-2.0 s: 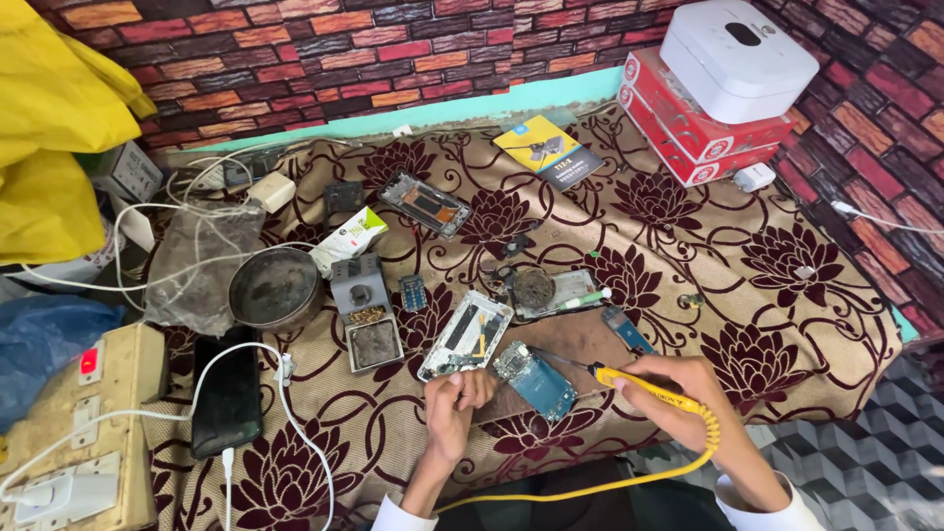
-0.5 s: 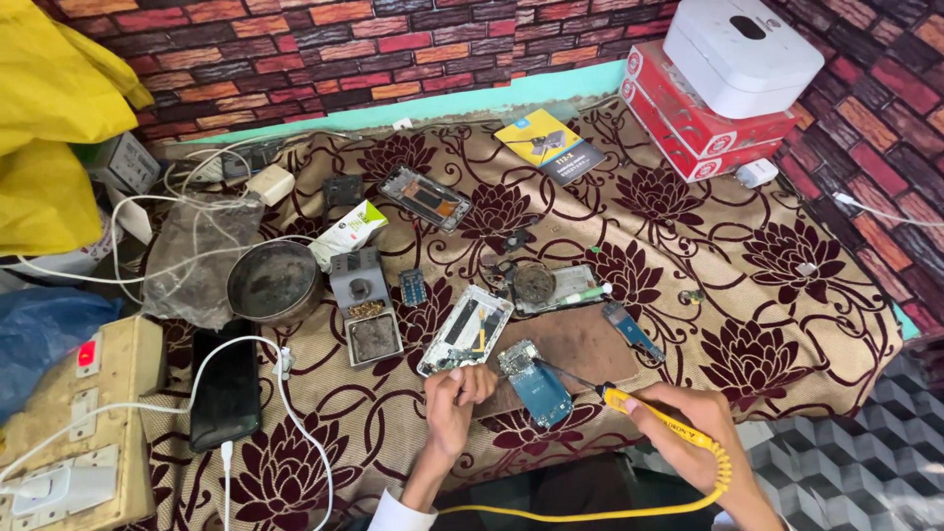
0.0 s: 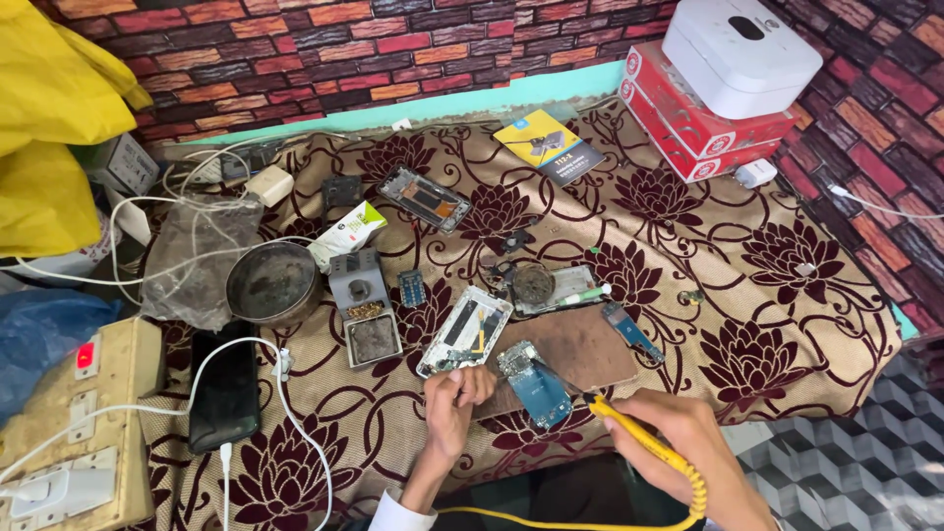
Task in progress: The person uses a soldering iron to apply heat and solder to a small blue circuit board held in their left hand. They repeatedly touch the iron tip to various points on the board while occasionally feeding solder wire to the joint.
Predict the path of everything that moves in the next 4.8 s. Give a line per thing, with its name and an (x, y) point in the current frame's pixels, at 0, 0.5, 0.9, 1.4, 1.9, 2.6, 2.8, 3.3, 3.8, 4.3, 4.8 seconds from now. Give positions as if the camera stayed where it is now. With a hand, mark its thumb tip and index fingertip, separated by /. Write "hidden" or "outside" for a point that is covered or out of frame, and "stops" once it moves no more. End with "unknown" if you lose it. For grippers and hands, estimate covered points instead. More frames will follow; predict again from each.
yellow soldering iron: (617, 417) (615, 419) (620, 404) (619, 404) (620, 410) (622, 391) (620, 389) (617, 415) (613, 414) (604, 409) (608, 421)
right hand: (616, 429)/(612, 413) (613, 432)/(609, 414) (622, 404)/(628, 410) (617, 410)/(619, 407) (609, 420)/(605, 404) (625, 389)/(633, 398) (623, 386)/(637, 399) (612, 425)/(608, 410) (609, 424)/(608, 408) (605, 412)/(603, 407) (606, 424)/(610, 413)

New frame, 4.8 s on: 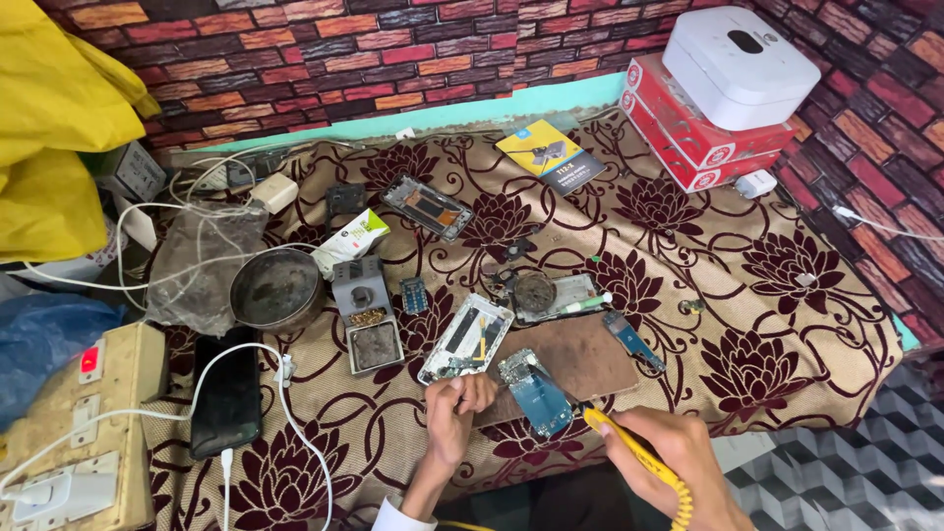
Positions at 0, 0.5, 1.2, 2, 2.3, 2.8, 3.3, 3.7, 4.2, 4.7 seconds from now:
yellow soldering iron: (608, 429) (617, 431) (631, 415) (628, 421) (629, 421) (633, 412) (625, 421) (617, 414) (618, 417) (614, 402)
right hand: (605, 432)/(609, 421) (622, 438)/(625, 431) (633, 422)/(630, 411) (627, 442)/(624, 410) (630, 434)/(626, 407) (641, 409)/(637, 420) (624, 429)/(623, 413) (619, 418)/(623, 419) (615, 424)/(605, 406) (615, 401)/(615, 399)

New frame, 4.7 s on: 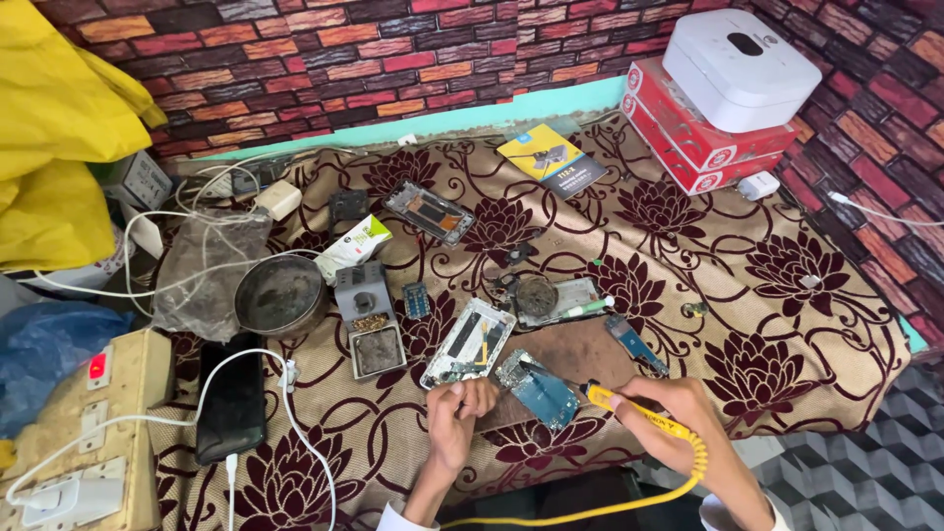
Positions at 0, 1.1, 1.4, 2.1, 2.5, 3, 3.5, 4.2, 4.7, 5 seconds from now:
right hand: (615, 403)/(616, 401) (635, 404)/(623, 409) (631, 412)/(623, 408) (634, 415)/(633, 412) (630, 420)/(624, 408) (629, 404)/(627, 417) (637, 409)/(628, 405) (636, 407)/(631, 404) (634, 407)/(631, 405) (629, 415)/(625, 409)

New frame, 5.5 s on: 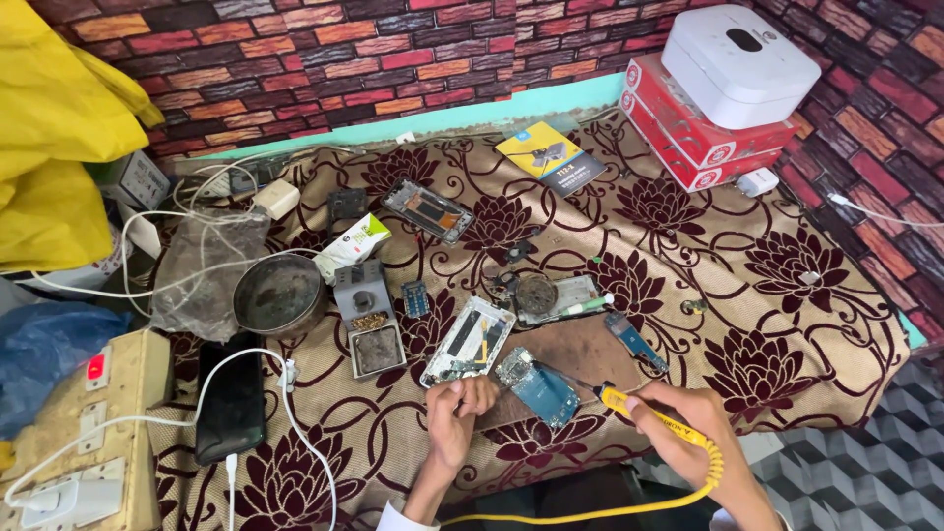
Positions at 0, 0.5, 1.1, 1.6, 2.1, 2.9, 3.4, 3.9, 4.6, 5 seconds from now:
yellow soldering iron: (627, 406) (625, 410) (630, 414) (632, 405) (634, 400) (645, 388) (638, 393) (643, 389) (619, 402) (629, 411)
right hand: (635, 407)/(632, 411) (628, 415)/(624, 405) (632, 417)/(633, 415) (639, 406)/(630, 412) (642, 400)/(636, 410) (656, 387)/(647, 393) (649, 397)/(642, 404) (653, 384)/(644, 396) (628, 400)/(619, 410) (637, 414)/(625, 406)

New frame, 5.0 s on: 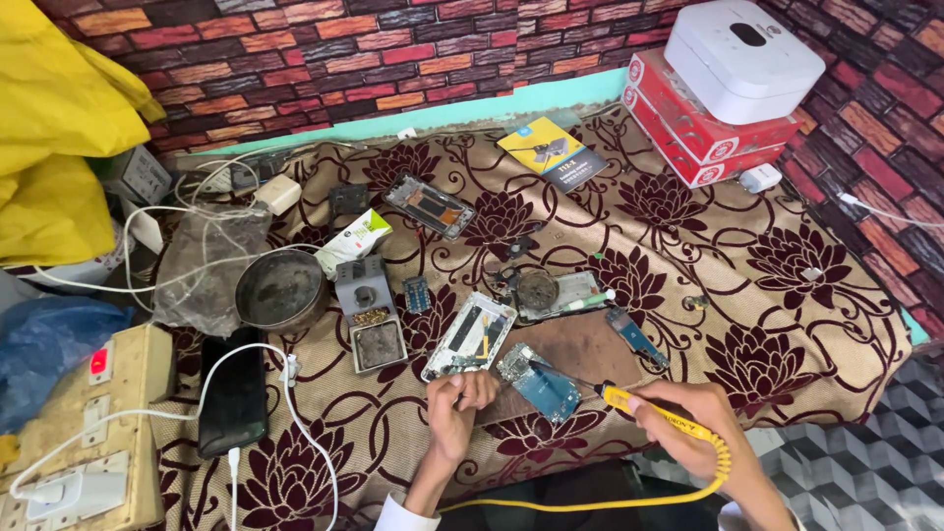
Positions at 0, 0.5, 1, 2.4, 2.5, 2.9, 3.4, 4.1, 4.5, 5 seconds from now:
yellow soldering iron: (631, 404) (638, 402) (643, 397) (612, 418) (609, 420) (616, 426) (622, 412) (615, 407) (618, 422) (617, 424)
right hand: (639, 407)/(628, 400) (648, 408)/(638, 395) (651, 401)/(646, 391) (613, 424)/(614, 416) (610, 428)/(610, 419) (619, 434)/(617, 418) (626, 411)/(628, 421) (616, 408)/(614, 410) (619, 429)/(614, 415) (617, 431)/(613, 420)

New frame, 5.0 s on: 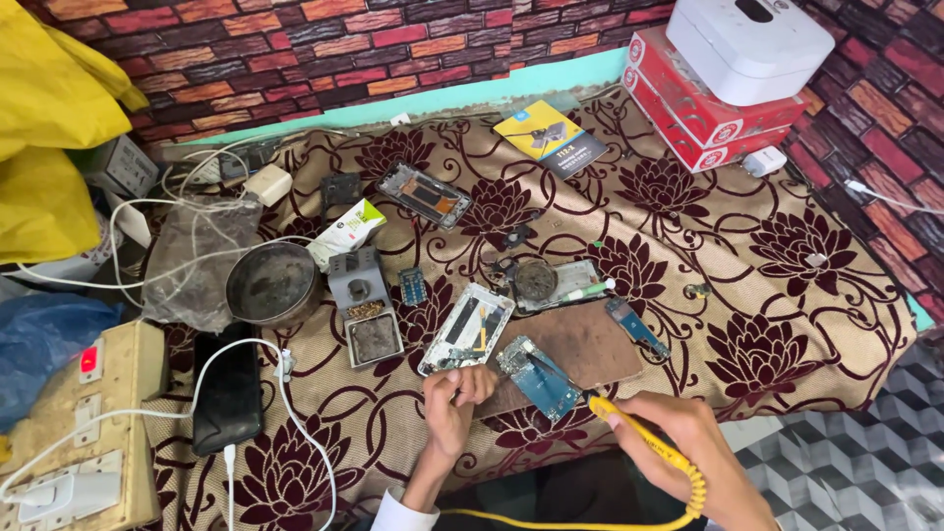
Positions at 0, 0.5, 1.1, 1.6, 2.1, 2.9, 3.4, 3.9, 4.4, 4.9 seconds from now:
yellow soldering iron: (617, 417) (612, 410) (593, 424) (593, 430) (592, 430) (592, 420) (634, 403) (626, 397) stops
right hand: (617, 425)/(612, 414) (614, 419)/(610, 408) (592, 436)/(589, 421) (592, 441)/(587, 423) (593, 442)/(589, 426) (593, 431)/(589, 412) (637, 410)/(635, 389) (626, 403)/(623, 385) stops

